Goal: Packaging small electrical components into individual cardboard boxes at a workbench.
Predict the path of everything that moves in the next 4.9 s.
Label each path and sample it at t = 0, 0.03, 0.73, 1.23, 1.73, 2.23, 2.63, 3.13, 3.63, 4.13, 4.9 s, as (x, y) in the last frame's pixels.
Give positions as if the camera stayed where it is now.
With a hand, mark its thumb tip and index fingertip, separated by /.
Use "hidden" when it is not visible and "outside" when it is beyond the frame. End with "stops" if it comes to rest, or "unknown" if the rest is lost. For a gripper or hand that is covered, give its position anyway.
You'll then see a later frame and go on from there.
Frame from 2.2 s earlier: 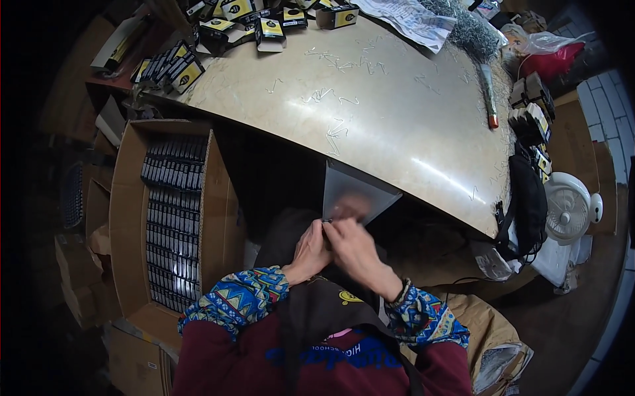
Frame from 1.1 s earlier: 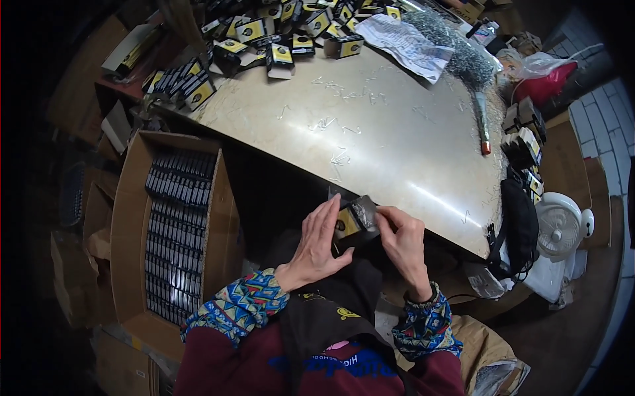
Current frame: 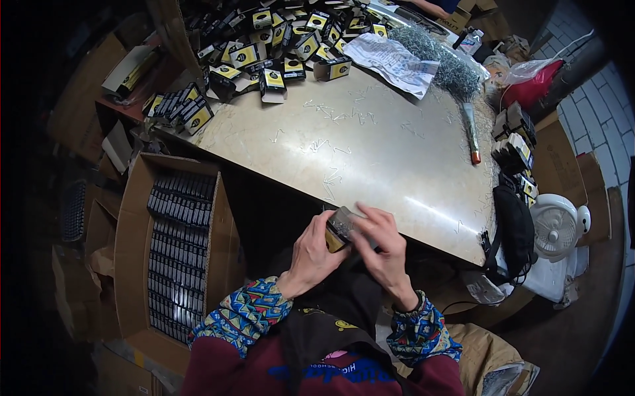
right hand: (356, 232)/(353, 217) (355, 233)/(353, 216) (357, 235)/(360, 222) (368, 223)/(368, 221) (363, 215)/(364, 210) (362, 221)/(365, 216) (349, 223)/(350, 214) (353, 225)/(347, 215) (353, 222)/(357, 199) (349, 237)/(349, 222) (340, 234)/(341, 225)

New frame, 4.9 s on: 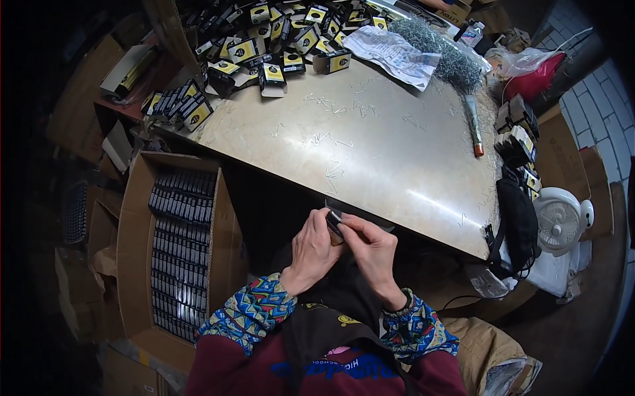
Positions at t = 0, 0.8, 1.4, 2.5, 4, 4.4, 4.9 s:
small black and yellow box: (335, 225) (210, 110) (201, 117) stops
small black and yellow box: (272, 78) (272, 78) (314, 104) (288, 214) (327, 281) (330, 274) (316, 275)
left hand: (339, 236)/(328, 210) (238, 114)/(238, 91) (291, 129)/(297, 106) (270, 198)/(278, 195) (329, 271)/(329, 264) (339, 279)/(327, 258) (319, 284)/(313, 251)
right hand: (342, 228)/(344, 219) (370, 145)/(369, 127) (438, 114)/(446, 108) (444, 172)/(453, 165) (334, 191)/(336, 172) (368, 240)/(355, 227) (345, 265)/(342, 252)

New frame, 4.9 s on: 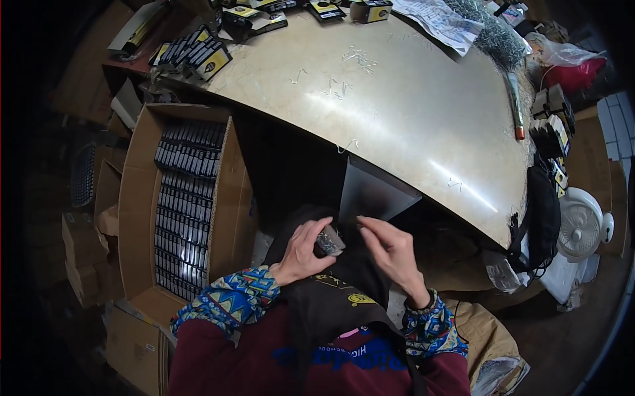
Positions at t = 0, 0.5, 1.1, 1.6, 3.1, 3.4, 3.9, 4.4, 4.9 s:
small black and yellow box: (328, 242) (359, 206) (366, 183) (373, 207) (358, 193) (362, 199) (357, 190) (393, 148) (223, 65)
left hand: (330, 251)/(328, 214) (357, 225)/(351, 174) (367, 210)/(352, 165) (376, 226)/(373, 170) (368, 205)/(356, 163) (365, 210)/(358, 176) (361, 203)/(351, 176) (383, 153)/(377, 122) (323, 64)/(325, 33)
right hand: (363, 234)/(361, 218) (387, 203)/(385, 196) (391, 196)/(399, 177) (384, 193)/(384, 177) (372, 202)/(374, 184) (373, 200)/(374, 187) (365, 202)/(368, 191) (422, 155)/(422, 135) (471, 136)/(473, 124)

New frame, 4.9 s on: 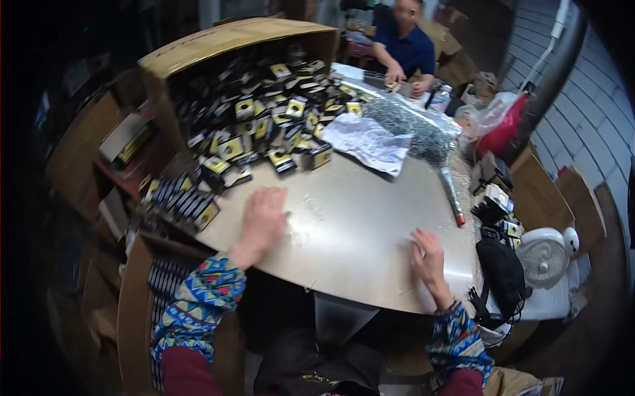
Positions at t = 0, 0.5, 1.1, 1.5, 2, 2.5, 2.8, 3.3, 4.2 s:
crumpled white printed paper: (367, 143) (368, 138) (365, 64) (408, 149) (387, 176) (368, 178) (425, 157) (432, 58) (368, 51)
hand rake with orange-tipped handle: (452, 196) (449, 193) (481, 271) (503, 269) (503, 236) (502, 221) (491, 228) (519, 207) (520, 123)
tangled clump of metal wire pieces: (415, 130) (415, 130) (426, 187) (432, 205) (439, 204) (429, 214) (429, 214) (479, 129) (439, 101)
left hand: (287, 214)/(285, 188) (369, 157)/(370, 155) (355, 86)/(355, 81) (407, 145)/(408, 134) (371, 190)/(388, 166) (357, 196)/(358, 168) (402, 171)/(410, 145) (448, 67)/(446, 38) (367, 53)/(372, 30)
right hand: (418, 244)/(418, 233) (447, 215)/(454, 207) (486, 301)/(491, 284) (523, 290)/(528, 272) (523, 228)/(512, 233) (500, 179)/(496, 194) (492, 184)/(491, 190) (569, 202)/(556, 206) (553, 74)/(547, 87)

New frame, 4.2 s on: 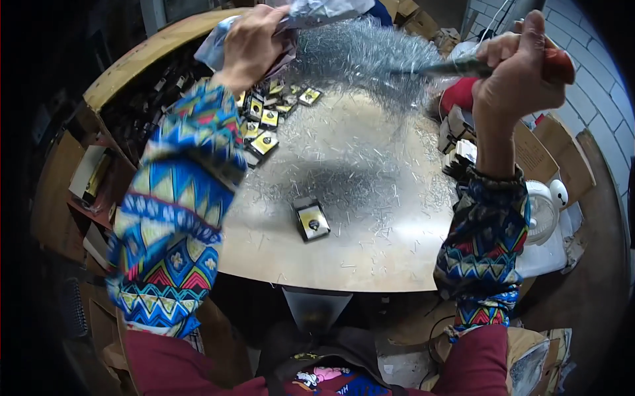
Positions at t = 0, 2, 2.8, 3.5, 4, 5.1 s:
small black and yellow box: (313, 220) (313, 220) (264, 277) (310, 347) (312, 346) (309, 335)
crumpled white printed paper: (288, 25) (310, 102) stops
hand rake with orange-tipped handle: (471, 67) (440, 123) stops
tangled clump of metal wire pieces: (362, 59) (364, 116) stops
left hand: (287, 27)/(288, 3) (324, 195)/(326, 183) (272, 274)/(260, 244) (309, 336)/(312, 332) (310, 336)/(312, 329) (322, 341)/(303, 322)
right hand: (505, 3)/(500, 19) (361, 202)/(358, 193) (349, 245)/(348, 226) (312, 261)/(320, 241) (320, 279)/(317, 260) (325, 338)/(310, 324)

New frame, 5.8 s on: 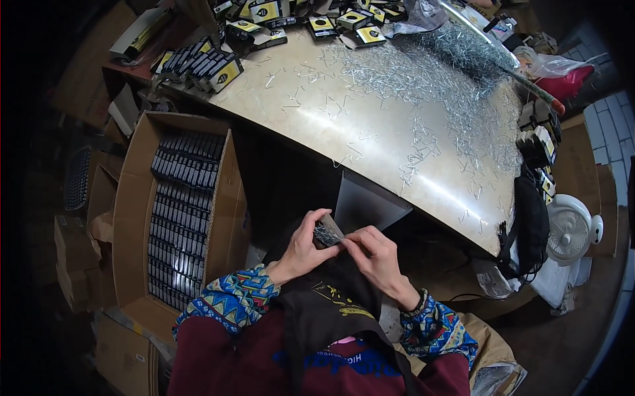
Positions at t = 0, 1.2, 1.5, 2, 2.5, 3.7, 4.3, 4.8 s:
small black and yellow box: (327, 234) (355, 205) (355, 202) (360, 199) (347, 201) (351, 200) (224, 93) (224, 93)
small black and yellow box: (238, 40) (238, 40) (238, 40) (238, 40) (238, 40) (238, 40) (232, 44) (325, 95)
left hand: (338, 250)/(327, 209) (364, 221)/(350, 184) (360, 216)/(351, 180) (361, 213)/(356, 170) (365, 215)/(343, 170) (360, 214)/(351, 177) (233, 41)/(240, 35) (319, 109)/(328, 78)
right hand: (346, 243)/(348, 237) (372, 208)/(378, 192) (367, 198)/(375, 189) (380, 193)/(384, 182) (358, 209)/(360, 190) (360, 203)/(362, 190) (376, 118)/(384, 98) (426, 140)/(433, 129)

